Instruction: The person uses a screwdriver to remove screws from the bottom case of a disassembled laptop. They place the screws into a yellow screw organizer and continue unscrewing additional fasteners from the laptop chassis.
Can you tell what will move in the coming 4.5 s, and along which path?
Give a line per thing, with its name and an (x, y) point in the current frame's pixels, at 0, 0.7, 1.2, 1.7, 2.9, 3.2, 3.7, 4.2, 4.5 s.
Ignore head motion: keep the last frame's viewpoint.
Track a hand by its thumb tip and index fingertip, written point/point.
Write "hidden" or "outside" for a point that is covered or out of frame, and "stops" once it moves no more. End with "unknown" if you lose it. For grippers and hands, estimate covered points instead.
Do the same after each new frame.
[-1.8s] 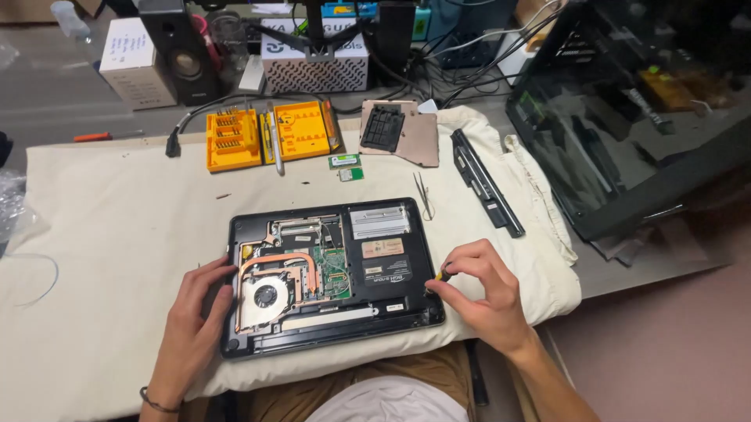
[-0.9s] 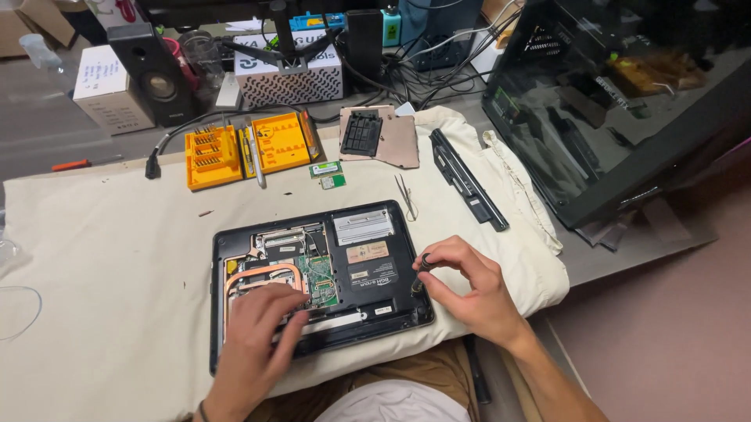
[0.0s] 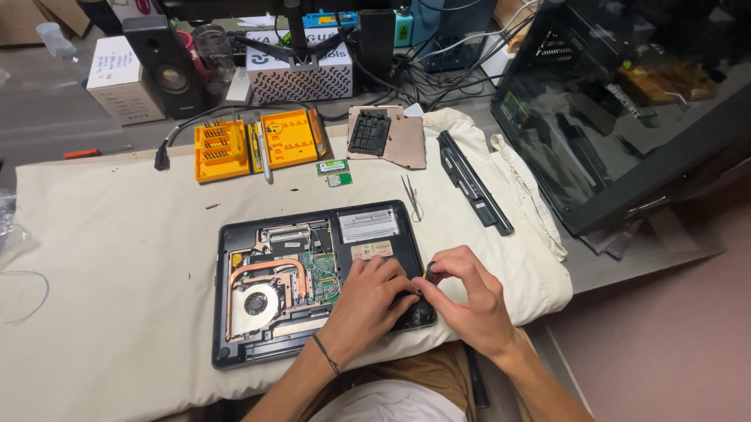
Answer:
yellow and black screwdriver: (431, 274) (434, 273) (472, 252) (473, 249) (478, 250) (466, 249) (470, 247) (459, 252) (445, 283)
tiny screw: hidden hidden hidden hidden (328, 206) (259, 161) (289, 136) hidden hidden
left hand: (416, 296)/(413, 291) (418, 303)/(415, 291) (413, 295)/(407, 291) (409, 300)/(410, 286) (325, 211)/(330, 203) (260, 166)/(262, 156) (290, 138)/(291, 134) (316, 215)/(318, 219) (360, 317)/(357, 311)
right hand: (419, 281)/(436, 269) (429, 272)/(447, 259) (470, 246)/(500, 239) (469, 244)/(501, 236) (476, 243)/(509, 234) (463, 244)/(494, 235) (468, 245)/(498, 234) (458, 251)/(486, 237) (440, 281)/(458, 268)

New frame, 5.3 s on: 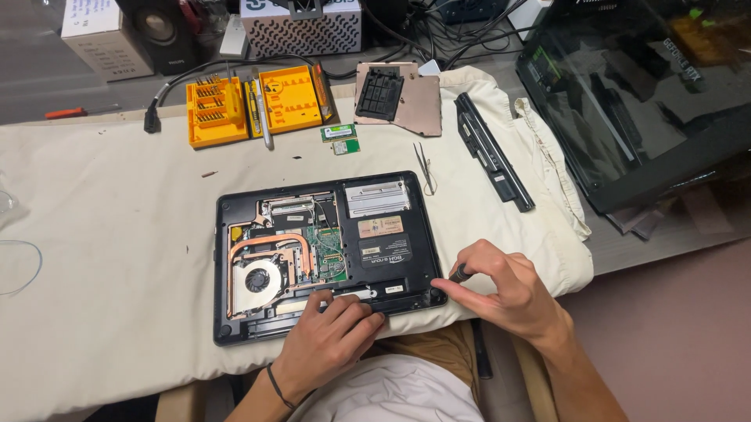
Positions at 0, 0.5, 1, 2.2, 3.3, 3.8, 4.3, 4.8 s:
right hand: (437, 284)/(469, 266) (461, 293)/(459, 273) (448, 296)/(465, 275) (455, 286)/(459, 275) (458, 287)/(474, 278) (447, 295)/(468, 276) (455, 291)/(471, 272) (457, 291)/(466, 273)

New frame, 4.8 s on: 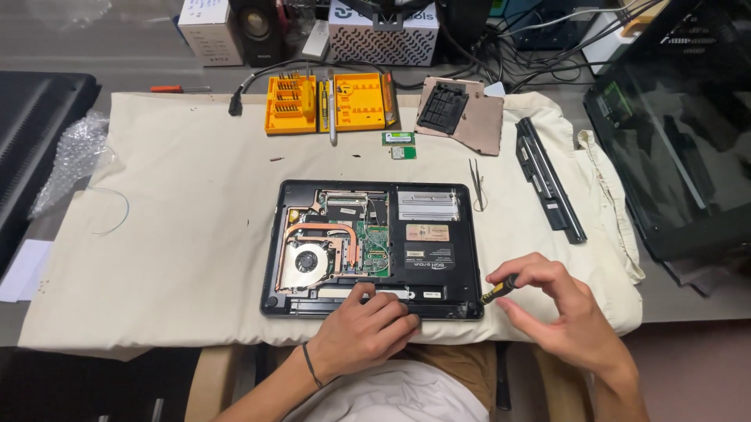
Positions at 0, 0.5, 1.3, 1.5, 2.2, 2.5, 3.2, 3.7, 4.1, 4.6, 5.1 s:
yellow and black screwdriver: (500, 288) (508, 289) (516, 285) (508, 284) (505, 294) (500, 299) (504, 293) (503, 292) (515, 294) (506, 292) (505, 289)
right hand: (504, 305)/(518, 288) (497, 297)/(520, 287) (515, 293)/(541, 278) (504, 294)/(521, 275) (488, 295)/(500, 290) (482, 297)/(496, 292) (496, 290)/(501, 285) (477, 297)/(501, 279) (510, 283)/(518, 284) (500, 289)/(503, 283) (494, 286)/(500, 285)

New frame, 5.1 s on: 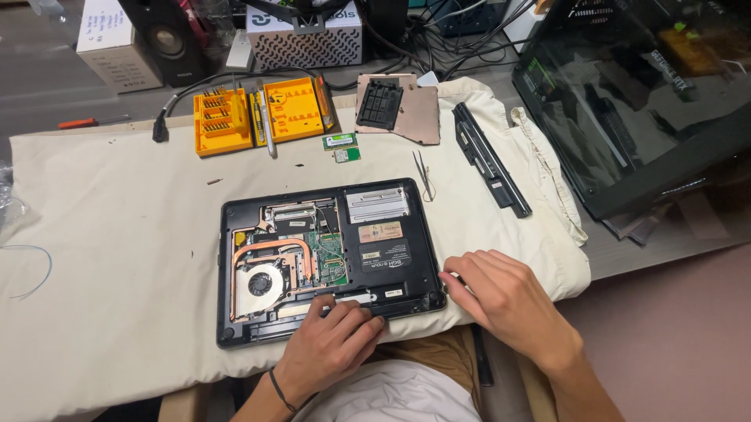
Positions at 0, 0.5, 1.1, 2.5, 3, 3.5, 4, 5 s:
yellow and black screwdriver: (454, 279) (453, 286) (456, 286) (463, 273) (451, 267) (456, 257) (426, 291) (429, 290)
left hand: (379, 328)/(376, 323) (378, 327)/(377, 322) (378, 326)/(376, 323) (380, 327)/(377, 321) (405, 296)/(401, 269) (380, 277)/(378, 273) (392, 304)/(391, 306) (402, 305)/(392, 302)
right hand: (444, 277)/(449, 276) (449, 285)/(446, 272) (462, 292)/(451, 278) (459, 275)/(469, 263) (444, 270)/(456, 259) (450, 260)/(465, 251) (418, 291)/(427, 286) (422, 291)/(432, 282)

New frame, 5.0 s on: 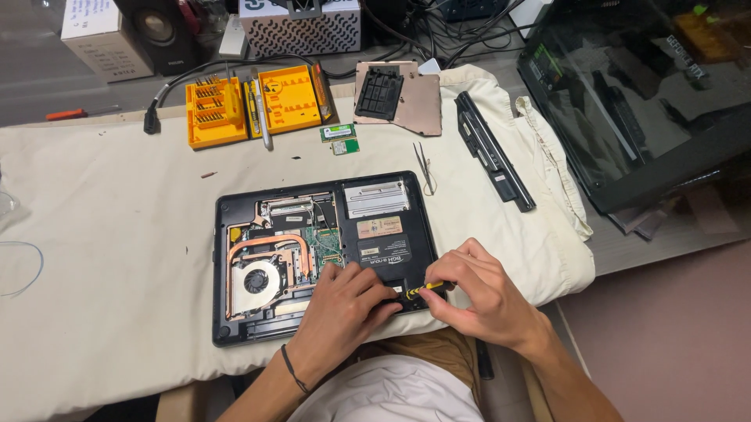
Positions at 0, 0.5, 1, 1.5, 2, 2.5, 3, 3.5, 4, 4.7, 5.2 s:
yellow and black screwdriver: (427, 288) (463, 247) (447, 231) (450, 225) (474, 255) (471, 295) (456, 299) (455, 298) (452, 299) (450, 300) (446, 304)
tiny screw: (397, 300) (329, 202) (294, 113) (294, 108) hidden hidden hidden hidden hidden hidden hidden
left hand: (400, 302)/(389, 299) (327, 212)/(331, 206) (293, 116)/(296, 113) (292, 108)/(294, 109) (334, 248)/(341, 247) (371, 322)/(384, 327) (374, 329)/(383, 329) (371, 330)/(383, 330) stops
right hand: (420, 289)/(430, 281) (454, 244)/(473, 241) (443, 228)/(459, 222) (448, 221)/(463, 214) (468, 250)/(494, 225) (465, 294)/(484, 267) (455, 297)/(459, 266) (442, 308)/(466, 297) (440, 307)/(458, 295) (455, 309)/(462, 294) (436, 318)/(445, 296)

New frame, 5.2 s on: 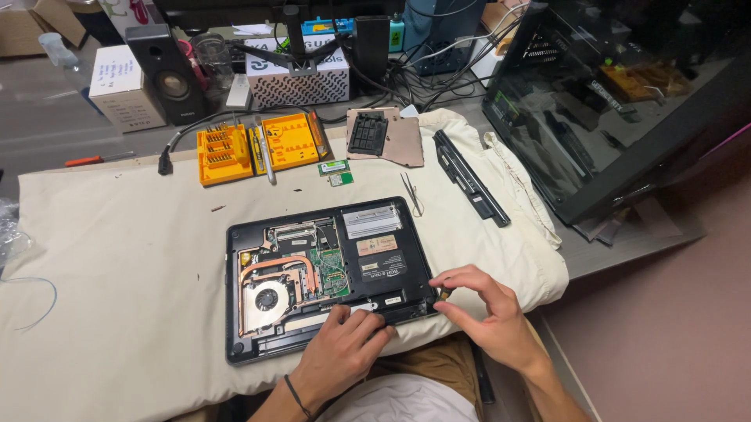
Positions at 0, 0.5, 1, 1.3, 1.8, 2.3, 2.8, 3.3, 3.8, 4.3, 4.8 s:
right hand: (437, 308)/(444, 285) (446, 295)/(460, 283) (448, 302)/(450, 293) (440, 304)/(452, 289) (442, 298)/(457, 289) (442, 302)/(446, 287) (435, 298)/(446, 285) (446, 295)/(450, 284) (455, 293)/(454, 288) (442, 297)/(455, 288) (451, 297)/(450, 288)

